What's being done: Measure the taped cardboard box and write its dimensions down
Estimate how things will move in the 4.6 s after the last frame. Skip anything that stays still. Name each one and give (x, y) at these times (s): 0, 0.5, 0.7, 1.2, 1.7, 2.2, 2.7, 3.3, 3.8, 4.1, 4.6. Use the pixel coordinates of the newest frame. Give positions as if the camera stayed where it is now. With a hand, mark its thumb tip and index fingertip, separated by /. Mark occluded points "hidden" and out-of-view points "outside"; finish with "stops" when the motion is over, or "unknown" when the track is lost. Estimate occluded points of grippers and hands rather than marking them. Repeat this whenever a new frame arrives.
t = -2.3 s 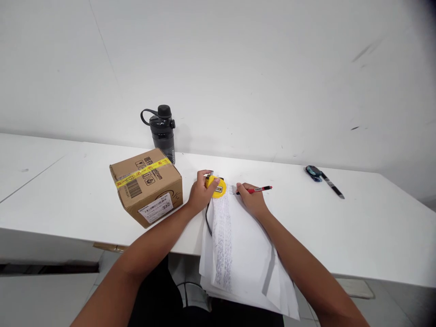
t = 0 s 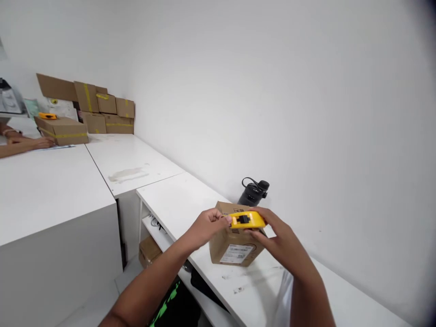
taped cardboard box: (236, 239) (236, 239) (236, 239) (236, 239) (250, 234) (271, 236) stops
yellow tape measure: (247, 220) (275, 212) (281, 214) (280, 214) (286, 212) (282, 214) (280, 217) (272, 217) (271, 215) (289, 222) (302, 231)
left hand: (231, 217)/(221, 225) (236, 213)/(222, 219) (236, 212)/(224, 219) (235, 211)/(224, 215) (234, 211)/(228, 208) (243, 216)/(236, 206) (247, 215)/(245, 209) (248, 217)/(246, 211) (249, 233)/(246, 205) (247, 232)/(246, 207) (249, 231)/(248, 210)
right hand: (250, 229)/(248, 211) (278, 216)/(273, 200) (283, 217)/(278, 201) (278, 218)/(274, 201) (281, 216)/(283, 197) (279, 219)/(278, 200) (276, 220)/(277, 203) (271, 218)/(271, 208) (270, 216)/(271, 207) (286, 222)/(286, 215) (302, 233)/(302, 224)

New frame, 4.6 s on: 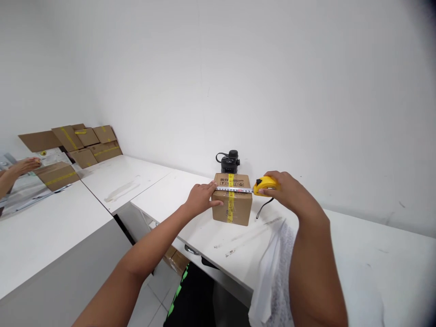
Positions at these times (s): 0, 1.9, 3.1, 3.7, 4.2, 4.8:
taped cardboard box: (232, 199) (234, 191) (234, 191) (223, 199) (215, 238) (213, 230)
yellow tape measure: (265, 186) (223, 233) (323, 226) (337, 234) (333, 230) (239, 219)
left hand: (223, 204)/(220, 186) (228, 265)/(228, 210) (290, 249)/(284, 220) (225, 211)/(219, 182) (199, 238)/(184, 213) (221, 216)/(223, 207)
right hand: (262, 188)/(264, 180) (219, 246)/(232, 211) (312, 233)/(328, 229) (321, 236)/(348, 242) (318, 235)/(344, 228) (240, 227)/(233, 210)

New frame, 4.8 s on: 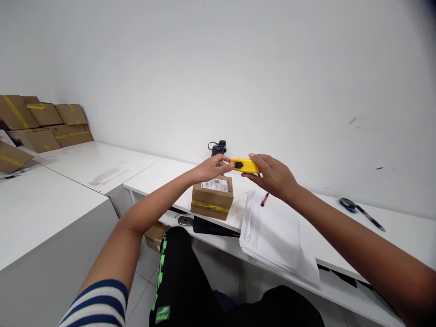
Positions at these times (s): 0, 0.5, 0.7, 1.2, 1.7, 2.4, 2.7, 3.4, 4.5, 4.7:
yellow tape measure: (245, 166) (244, 181) (253, 186) (240, 184) (240, 178) (296, 207) (263, 191) (253, 191) stops
red and black pen: (264, 199) (264, 199) (264, 199) (264, 199) (264, 199) (264, 199) (264, 199) (288, 192) (274, 194) (274, 194)
left hand: (235, 165)/(230, 166) (218, 176)/(204, 181) (201, 174)/(191, 181) (201, 182)/(198, 184) (200, 173)/(191, 177) (295, 198)/(295, 197) (263, 179)/(261, 187) (251, 178)/(248, 185) stops
right hand: (244, 173)/(248, 155) (246, 190)/(247, 166) (254, 189)/(253, 173) (241, 186)/(240, 173) (243, 184)/(242, 172) (286, 212)/(301, 204) (294, 201)/(284, 197) (274, 184)/(270, 190) (264, 189)/(266, 198) (264, 189)/(266, 198)

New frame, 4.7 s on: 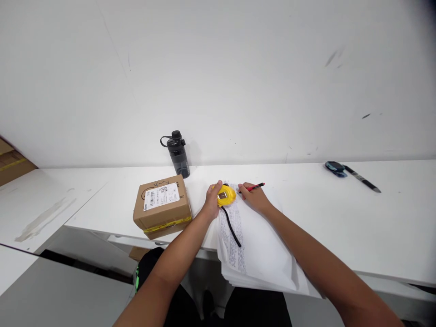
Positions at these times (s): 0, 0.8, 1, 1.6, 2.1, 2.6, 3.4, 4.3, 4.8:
taped cardboard box: (162, 206) (162, 206) (162, 206) (162, 206) (162, 206) (162, 206) (162, 206) (162, 206) (158, 224)
yellow tape measure: (225, 195) (225, 195) (226, 196) (226, 195) (221, 224) (170, 230) (196, 190) (179, 209) (193, 215)
red and black pen: (253, 187) (254, 187) (255, 187) (255, 187) hidden hidden (229, 199) stops
left hand: (220, 181)/(220, 188) (221, 181)/(220, 188) (221, 181)/(220, 188) (222, 180)/(221, 188) (231, 244)/(210, 214) (127, 239)/(128, 247) (139, 203)/(130, 217) (167, 180)/(165, 189) (175, 205)/(177, 202)
right hand: (239, 186)/(243, 196) (242, 185)/(244, 195) (241, 185)/(244, 196) (243, 185)/(243, 194) (227, 234)/(218, 186) (174, 238)/(172, 216) (198, 197)/(205, 188) (165, 222)/(178, 200) (183, 226)/(196, 207)

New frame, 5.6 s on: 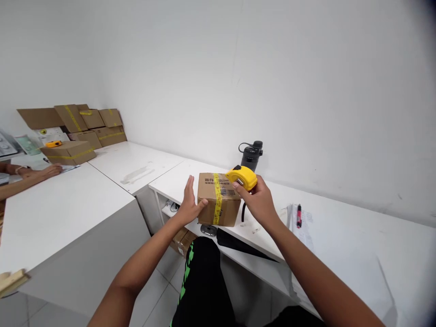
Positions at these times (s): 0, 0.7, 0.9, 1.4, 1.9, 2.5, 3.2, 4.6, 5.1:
yellow tape measure: (243, 178) (242, 214) (233, 228) (225, 208) (224, 203) (327, 254) (291, 191) (296, 196) (297, 195)
red and black pen: (299, 216) (299, 216) (299, 216) (299, 216) (299, 216) (299, 216) (299, 216) (346, 216) (345, 217)
left hand: (208, 200)/(193, 177) (229, 162)/(214, 168) (226, 170)/(214, 175) (229, 172)/(216, 179) (229, 173)/(217, 178) (326, 218)/(320, 221) (296, 182)/(287, 188) (306, 192)/(293, 195) (306, 192)/(292, 195)
right hand: (234, 184)/(241, 179) (232, 219)/(248, 197) (220, 234)/(236, 208) (214, 211)/(230, 198) (212, 206)/(227, 192) (292, 248)/(300, 237) (326, 215)/(304, 205) (322, 207)/(324, 213) (319, 210)/(323, 216)

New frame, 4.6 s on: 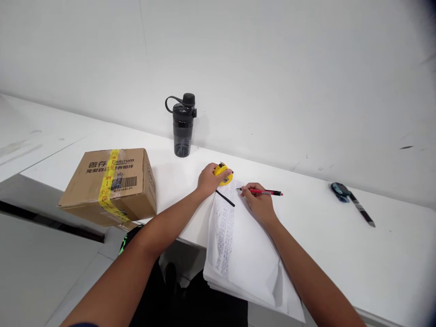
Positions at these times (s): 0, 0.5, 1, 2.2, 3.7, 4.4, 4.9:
left hand: (231, 170)/(220, 173) (231, 170)/(220, 173) (231, 170)/(220, 174) (230, 170)/(219, 173) (231, 171)/(217, 167) (224, 168)/(221, 162) (222, 168)/(222, 159)
right hand: (242, 186)/(244, 190) (240, 189)/(243, 193) (241, 190)/(243, 193) (242, 190)/(245, 193) (242, 188)/(247, 192) (242, 187)/(246, 192) (254, 190)/(253, 184)

